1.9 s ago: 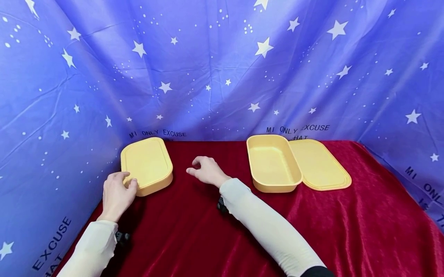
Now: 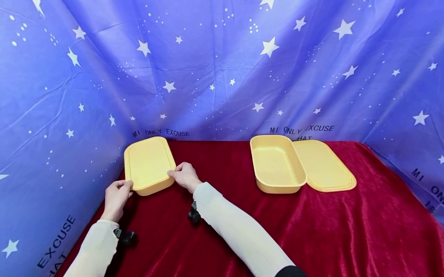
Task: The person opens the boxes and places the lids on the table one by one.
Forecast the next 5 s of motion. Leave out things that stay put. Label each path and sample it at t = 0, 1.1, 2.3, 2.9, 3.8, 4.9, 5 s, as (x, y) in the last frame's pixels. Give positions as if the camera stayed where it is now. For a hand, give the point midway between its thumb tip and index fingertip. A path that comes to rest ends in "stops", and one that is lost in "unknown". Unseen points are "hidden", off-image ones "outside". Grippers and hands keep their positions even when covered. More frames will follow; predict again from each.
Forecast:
yellow plastic box: (151, 172) (155, 173) (164, 174) (168, 174) (174, 174) (181, 174) (182, 174)
yellow plastic lid: (150, 162) (154, 163) (162, 163) (167, 163) (173, 163) (181, 163) (182, 163)
left hand: (134, 183) (137, 183) (146, 182) (150, 182) (156, 182) (164, 181) (165, 181)
right hand: (176, 173) (179, 175) (188, 177) (193, 178) (199, 179) (207, 180) (207, 180)

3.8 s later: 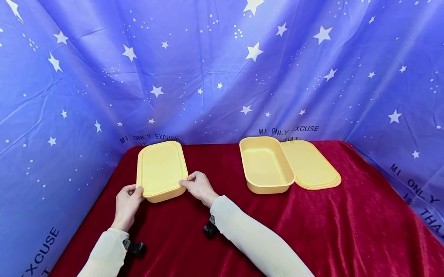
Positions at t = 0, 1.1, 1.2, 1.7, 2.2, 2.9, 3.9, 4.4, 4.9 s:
yellow plastic box: (163, 178) (171, 178) (172, 178) (174, 177) (178, 177) (182, 177) (188, 176) (191, 176) (194, 175)
yellow plastic lid: (162, 168) (170, 167) (171, 167) (174, 167) (177, 167) (182, 166) (187, 166) (190, 165) (194, 165)
left hand: (145, 188) (153, 186) (154, 186) (157, 185) (160, 184) (165, 184) (170, 182) (173, 182) (177, 182)
right hand: (189, 183) (197, 183) (197, 183) (200, 184) (203, 183) (207, 183) (213, 184) (216, 184) (219, 185)

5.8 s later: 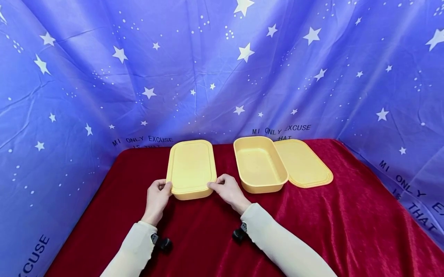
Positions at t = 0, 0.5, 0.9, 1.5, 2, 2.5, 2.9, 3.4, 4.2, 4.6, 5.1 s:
left hand: (175, 183) (177, 183) (179, 183) (181, 183) (181, 181) (180, 177) stops
right hand: (218, 185) (220, 186) (222, 186) (225, 186) (224, 182) (223, 174) stops

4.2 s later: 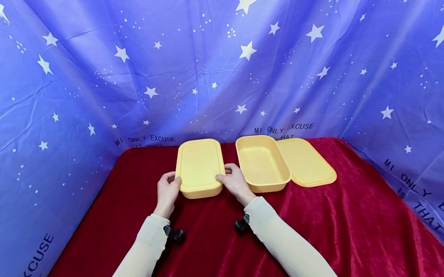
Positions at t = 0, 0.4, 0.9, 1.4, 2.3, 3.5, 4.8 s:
left hand: (183, 176) (183, 176) (183, 176) (183, 175) (183, 175) (184, 175) (194, 174)

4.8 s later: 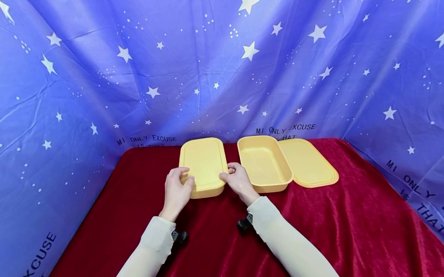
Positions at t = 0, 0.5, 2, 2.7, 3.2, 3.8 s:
left hand: (196, 174) (202, 177) (212, 190) stops

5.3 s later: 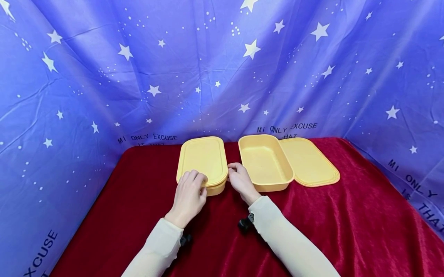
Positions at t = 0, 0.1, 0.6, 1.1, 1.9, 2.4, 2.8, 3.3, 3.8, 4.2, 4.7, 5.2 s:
yellow plastic lid: (202, 162) (202, 162) (201, 161) (201, 160) (200, 159) (199, 159) (199, 159) (198, 158) (197, 157) (197, 156) stops
left hand: (210, 186) (209, 185) (208, 185) (207, 184) (206, 182) (205, 182) (204, 183) (201, 180) (199, 178) (198, 177) (196, 175) (194, 174)

